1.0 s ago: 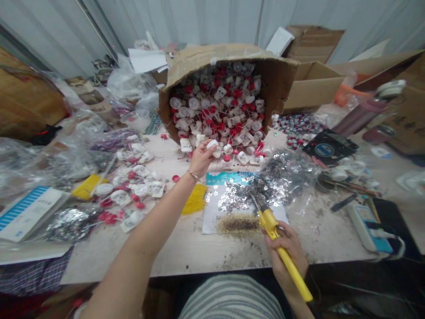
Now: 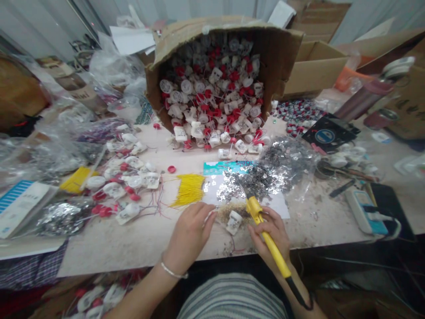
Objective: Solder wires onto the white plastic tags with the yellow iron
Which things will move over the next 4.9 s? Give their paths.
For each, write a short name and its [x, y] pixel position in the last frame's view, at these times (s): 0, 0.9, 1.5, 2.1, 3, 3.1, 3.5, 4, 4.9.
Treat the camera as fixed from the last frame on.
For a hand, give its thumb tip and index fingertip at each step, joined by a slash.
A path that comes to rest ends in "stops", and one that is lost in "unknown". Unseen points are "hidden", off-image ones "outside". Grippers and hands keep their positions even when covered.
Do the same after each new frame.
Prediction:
yellow soldering iron: [266, 235] [257, 236] [281, 264] [290, 273] [254, 231] [246, 229] [266, 241] [266, 240] [252, 230]
white plastic tag with red cap: [234, 222] [233, 225] [235, 220] [236, 219] [235, 220] [231, 222] [227, 216] [225, 223] [225, 225]
left hand: [216, 216]/[218, 212] [231, 235]/[232, 241] [227, 231]/[230, 233] [229, 229]/[231, 234] [230, 233]/[230, 229] [226, 228]/[228, 230] [218, 211]/[220, 215] [216, 210]/[216, 215] [217, 210]/[215, 216]
right hand: [253, 228]/[256, 233] [238, 235]/[247, 237] [276, 268]/[268, 247] [287, 277]/[274, 254] [247, 228]/[245, 231] [239, 228]/[237, 230] [257, 239]/[252, 223] [259, 241]/[251, 226] [244, 229]/[240, 228]

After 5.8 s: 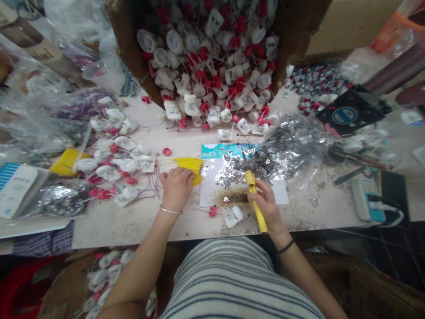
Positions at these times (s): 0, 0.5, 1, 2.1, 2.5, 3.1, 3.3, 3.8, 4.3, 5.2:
yellow soldering iron: [256, 201] [267, 211] [279, 234] [277, 245] [275, 244] [249, 211] [254, 221] [257, 207] [254, 212] [255, 215]
white plastic tag with red cap: [233, 216] [233, 216] [233, 216] [234, 216] [234, 216] [233, 220] [235, 216] [238, 203] [235, 199] [234, 200]
left hand: [191, 175]/[193, 177] [239, 192]/[241, 189] [225, 188]/[226, 192] [225, 194]/[225, 199] [225, 194]/[225, 199] [234, 204]/[236, 205] [223, 194]/[226, 191] [236, 221]/[239, 222] [233, 208]/[236, 208] [229, 208]/[232, 209]
right hand: [250, 199]/[245, 194] [258, 203]/[257, 205] [268, 225]/[272, 214] [270, 241]/[264, 227] [268, 239]/[262, 225] [239, 208]/[239, 213] [238, 218]/[244, 221] [245, 201]/[249, 206] [242, 207]/[243, 212] [244, 211]/[244, 213]

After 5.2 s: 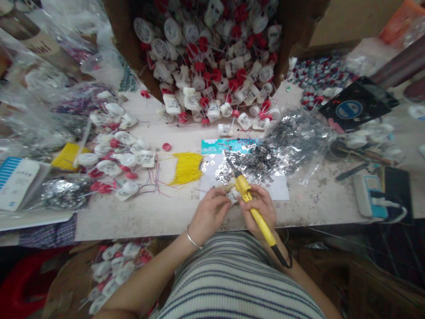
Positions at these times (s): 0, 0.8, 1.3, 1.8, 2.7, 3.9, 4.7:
yellow soldering iron: [254, 210] [283, 256] [270, 228] [252, 216] [255, 193] [265, 207] [260, 204]
white plastic tag with red cap: [234, 195] [233, 199] [233, 200] [229, 213] hidden hidden hidden
white plastic tag with red cap: [224, 129] [224, 129] [224, 129] [224, 129] [224, 129] [229, 196] [234, 204]
left hand: [229, 203]/[232, 204] [225, 207]/[227, 213] [224, 207]/[228, 214] [235, 224]/[234, 198] [201, 170]/[202, 167] [235, 207]/[227, 202] [227, 217]/[231, 215]
right hand: [244, 205]/[243, 207] [276, 252]/[264, 237] [260, 223]/[258, 218] [238, 212]/[242, 217] [250, 194]/[245, 189] [246, 203]/[253, 205] [241, 201]/[247, 201]

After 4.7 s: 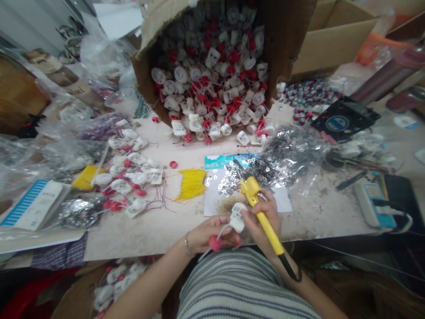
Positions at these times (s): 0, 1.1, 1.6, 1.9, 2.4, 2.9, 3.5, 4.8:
yellow soldering iron: [262, 216] [251, 218] [256, 228] [254, 228] [257, 217] [260, 222] [286, 257] [262, 224]
white plastic tag with red cap: [238, 217] [239, 210] [238, 214] [236, 215] [238, 211] stops
left hand: [231, 230]/[235, 229] [221, 216]/[218, 217] [224, 239]/[225, 243] [233, 218]/[233, 220] [232, 219]/[234, 218] [227, 215]/[227, 211] [232, 217]/[234, 219] [239, 226]/[236, 213]
right hand: [244, 213]/[250, 213] [246, 215]/[241, 213] [242, 228]/[244, 228] [239, 225]/[243, 228] [241, 216]/[249, 218] [240, 217]/[250, 219] [280, 258]/[274, 240] [255, 219]/[250, 221]

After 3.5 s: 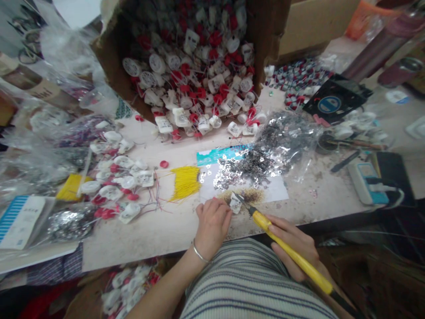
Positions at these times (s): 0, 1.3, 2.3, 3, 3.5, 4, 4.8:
yellow soldering iron: [284, 245] [259, 215] [268, 227] [273, 228] [270, 220] [258, 217] [294, 244]
white plastic tag with red cap: [235, 203] [235, 202] [233, 210] [232, 213] [232, 213] [239, 213] [239, 212]
left hand: [229, 212]/[231, 213] [237, 219]/[233, 207] [227, 202]/[228, 202] [222, 200]/[224, 203] [222, 199]/[223, 204] [201, 189]/[201, 187] [235, 196]/[235, 200]
right hand: [279, 247]/[271, 231] [251, 211]/[247, 214] [257, 221]/[256, 209] [266, 227]/[255, 215] [261, 218]/[255, 206] [247, 214]/[249, 217] [286, 243]/[284, 228]

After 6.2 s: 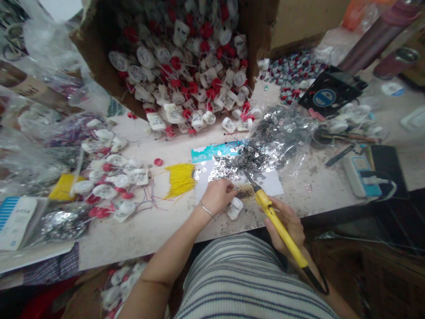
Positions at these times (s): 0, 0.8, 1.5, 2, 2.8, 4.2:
yellow soldering iron: [278, 224] [251, 207] [277, 209] [284, 233] [281, 235] [255, 200]
left hand: [234, 191]/[233, 194] [215, 207]/[221, 203] [241, 181]/[240, 185] [230, 193]/[231, 196] [230, 190]/[230, 195] [221, 224]/[226, 222]
right hand: [268, 221]/[280, 203] [240, 204]/[242, 207] [265, 203]/[268, 207] [276, 231]/[276, 216] [275, 232]/[269, 218] [239, 198]/[246, 199]

